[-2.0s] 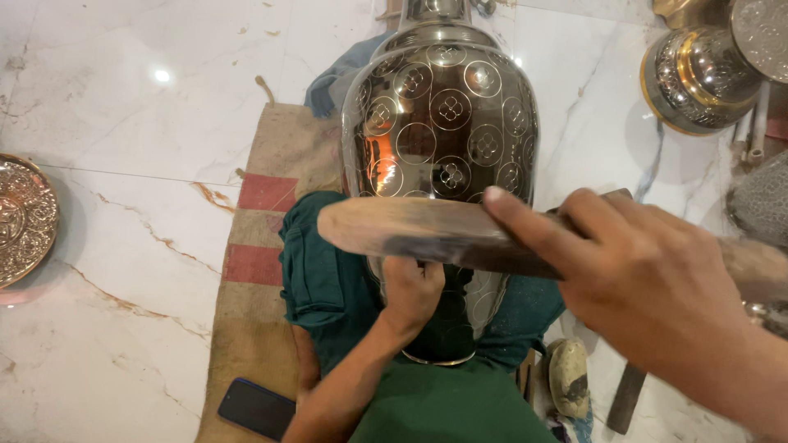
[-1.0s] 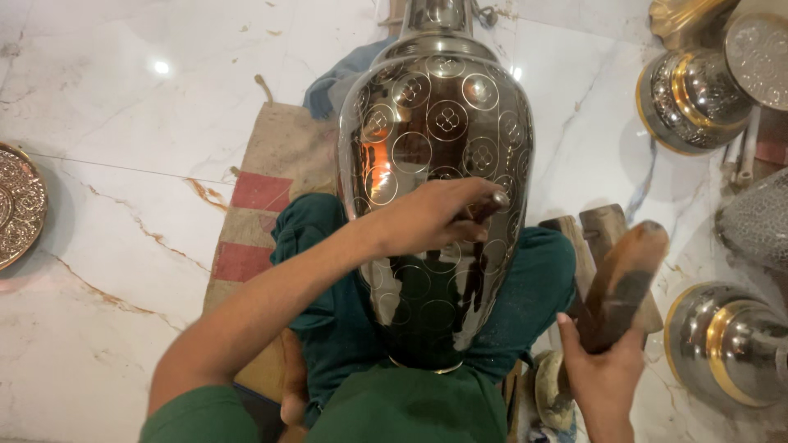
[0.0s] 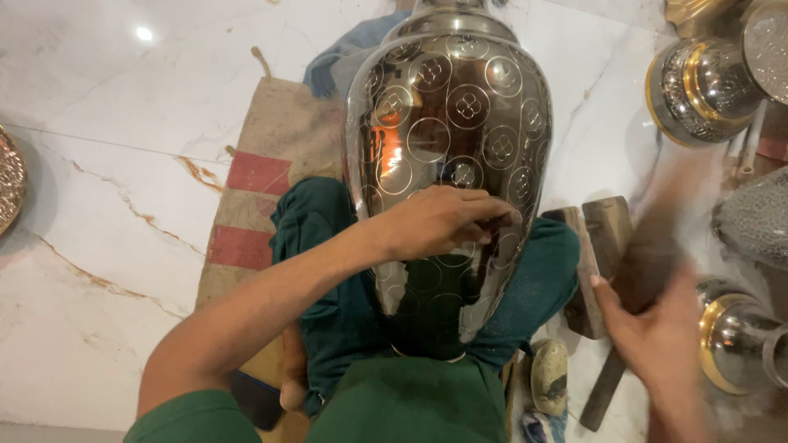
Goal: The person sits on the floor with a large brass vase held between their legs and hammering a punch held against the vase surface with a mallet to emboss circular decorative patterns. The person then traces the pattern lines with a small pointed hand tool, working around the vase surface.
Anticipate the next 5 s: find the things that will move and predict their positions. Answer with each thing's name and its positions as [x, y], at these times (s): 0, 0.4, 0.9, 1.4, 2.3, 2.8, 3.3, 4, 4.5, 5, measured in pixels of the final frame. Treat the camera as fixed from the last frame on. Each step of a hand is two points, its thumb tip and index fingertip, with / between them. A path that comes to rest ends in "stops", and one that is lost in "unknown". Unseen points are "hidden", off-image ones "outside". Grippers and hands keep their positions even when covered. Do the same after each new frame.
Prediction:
flat wooden mallet stick: [653, 246] [574, 228] [548, 230] [486, 202] [654, 238] [632, 293] [591, 270] [599, 260] [552, 282] [548, 256]
small steel punch: [500, 221] [442, 229] hidden hidden [493, 214] [518, 231] [499, 228] [472, 231] [421, 265] [421, 253]
left hand: [485, 245]/[514, 213] [455, 233]/[450, 212] [444, 234]/[431, 223] [444, 231]/[428, 218] [486, 236]/[502, 204] [498, 250]/[524, 224] [483, 247]/[510, 212] [471, 253]/[482, 226] [439, 257]/[430, 243] [446, 243]/[429, 228]
right hand: [594, 290]/[628, 251] [613, 245]/[565, 176] [587, 231]/[507, 183] [546, 231]/[491, 144] [613, 257]/[660, 198] [589, 301]/[635, 262] [579, 293]/[615, 251] [606, 287]/[621, 228] [569, 281]/[479, 232] [599, 270]/[549, 216]

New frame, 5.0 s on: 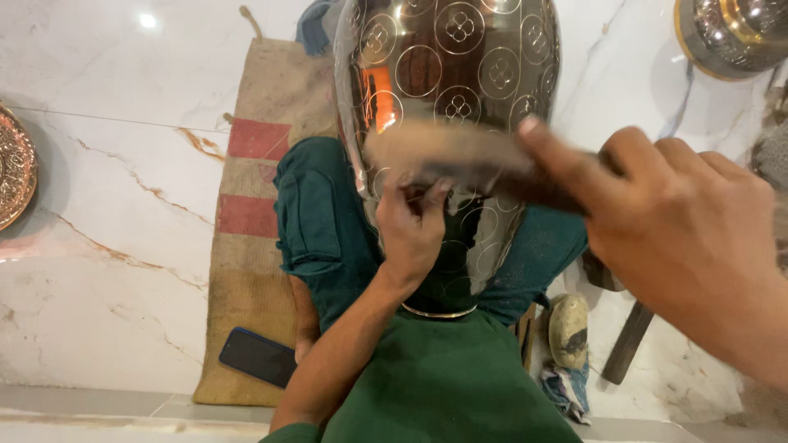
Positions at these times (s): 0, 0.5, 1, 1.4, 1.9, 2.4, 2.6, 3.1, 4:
flat wooden mallet stick: [548, 178] [541, 166] [614, 157] [592, 226] [612, 276] [625, 216] [605, 216] [602, 152] [503, 206]
small steel punch: [415, 196] [423, 193] [468, 165] [516, 190] [510, 187] [507, 169] [504, 174] [456, 150] hidden
left hand: [441, 183]/[422, 168] [450, 179]/[431, 170] [474, 181]/[479, 159] [495, 208]/[529, 180] [505, 199]/[543, 182] [484, 191]/[522, 157] [483, 191]/[517, 161] [459, 176]/[465, 139] [417, 205]/[415, 187]
right hand: [605, 190]/[547, 132] [581, 171]/[511, 88] [632, 198]/[605, 134] [588, 253]/[638, 219] [568, 265]/[616, 255] [578, 246]/[648, 207] [588, 238]/[667, 206] [611, 199]/[595, 118] [542, 199]/[461, 173]

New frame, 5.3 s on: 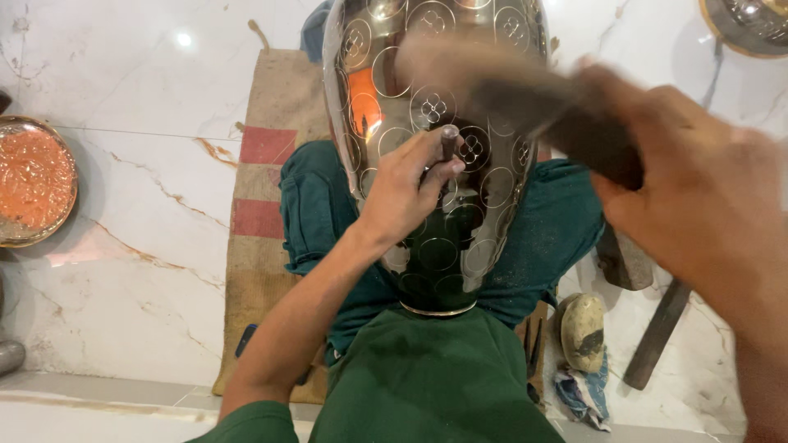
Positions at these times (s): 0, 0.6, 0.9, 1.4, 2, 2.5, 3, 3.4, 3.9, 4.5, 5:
flat wooden mallet stick: [579, 129] [637, 231] [571, 249] [585, 274] [587, 298] [587, 298] hidden hidden hidden hidden hidden
small steel punch: [448, 143] [494, 188] [500, 201] [311, 217] [487, 305] hidden hidden hidden hidden hidden hidden
thin yellow pointed tracing tool: hidden hidden hidden hidden [540, 277] [546, 180] [535, 174] [533, 176] [535, 176] [535, 176] [532, 183]
left hand: [458, 165]/[455, 134] [470, 201]/[509, 176] [471, 198]/[511, 185] [334, 219]/[316, 195] [499, 308]/[502, 284] [324, 214]/[311, 195] [330, 208]/[317, 192] stops
right hand: [598, 164]/[593, 81] [587, 237]/[645, 215] [568, 265]/[609, 244] [565, 284]/[595, 273] [519, 264]/[514, 239] [507, 170]/[513, 156] [496, 162]/[519, 171] [492, 165]/[520, 184] [495, 161]/[522, 186] [495, 165]/[524, 189] [494, 172]/[520, 195]

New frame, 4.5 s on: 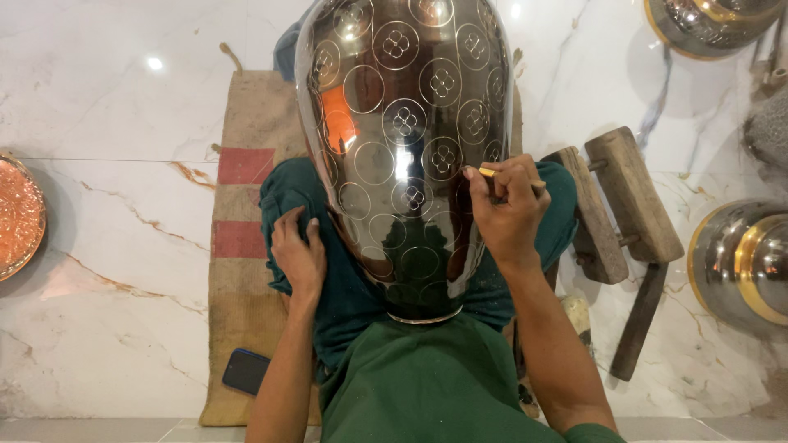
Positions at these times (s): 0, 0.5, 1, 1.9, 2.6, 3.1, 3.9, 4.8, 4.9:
thin yellow pointed tracing tool: [507, 178] [505, 186] [501, 195] [510, 212] [498, 221] [501, 219] [500, 223] [499, 259] [499, 260]
right hand: [469, 171]/[498, 192] [469, 178]/[495, 198] [465, 188]/[492, 206] [472, 209]/[497, 217] [466, 216]/[489, 232] [466, 219]/[494, 233] [471, 223]/[500, 235] [469, 243]/[485, 263] [468, 245]/[485, 268]

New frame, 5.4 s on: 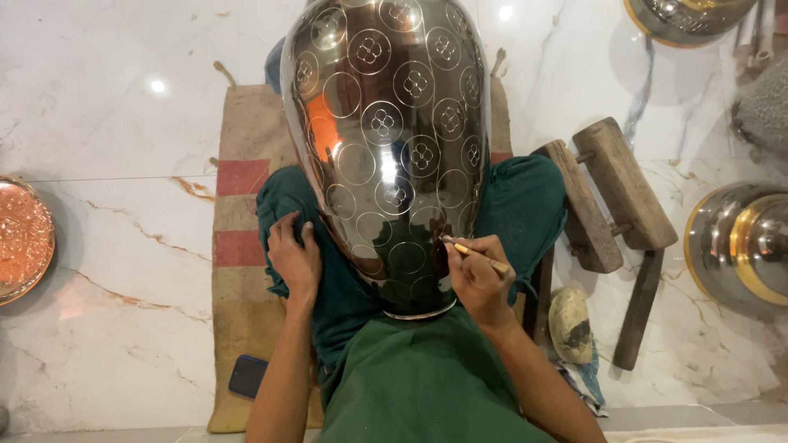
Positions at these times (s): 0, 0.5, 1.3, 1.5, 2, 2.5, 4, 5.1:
thin yellow pointed tracing tool: [477, 256] [474, 265] [533, 230] [530, 202] [503, 196] hidden [481, 164] [479, 180]
left hand: [308, 224]/[296, 213] [307, 225]/[296, 213] [303, 221]/[291, 209] [285, 184]/[287, 174] [281, 180]/[325, 178] [307, 176]/[308, 179] [295, 196]/[267, 186] [296, 197]/[269, 186]
right hand: [449, 244]/[467, 267] [444, 254]/[463, 277] [511, 224]/[530, 230] [525, 186]/[539, 186] [516, 170]/[514, 164] [500, 159]/[483, 153] [446, 159]/[468, 176] [443, 172]/[471, 194]

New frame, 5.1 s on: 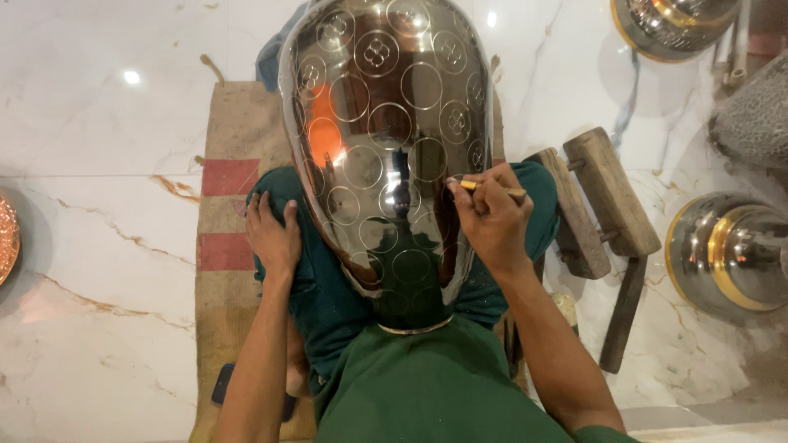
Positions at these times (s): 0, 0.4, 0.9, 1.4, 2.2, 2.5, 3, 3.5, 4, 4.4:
thin yellow pointed tracing tool: [489, 188] [488, 187] [487, 196] [487, 212] [488, 211] [488, 212] [493, 215] [531, 230] [509, 208] [536, 226]
left hand: [292, 201]/[263, 189] [292, 200]/[263, 188] [293, 200]/[264, 188] [292, 200]/[265, 188] [293, 199]/[265, 186] [296, 198]/[267, 187] [294, 198]/[265, 187] [293, 201]/[261, 190] [276, 174]/[329, 167] [272, 173]/[327, 171]
right hand: [452, 180]/[481, 202] [454, 185]/[481, 204] [453, 196]/[480, 215] [455, 211]/[473, 219] [454, 210]/[479, 224] [456, 217]/[482, 226] [464, 223]/[486, 232] [510, 218]/[522, 220] [506, 193]/[512, 171] [510, 218]/[530, 211]

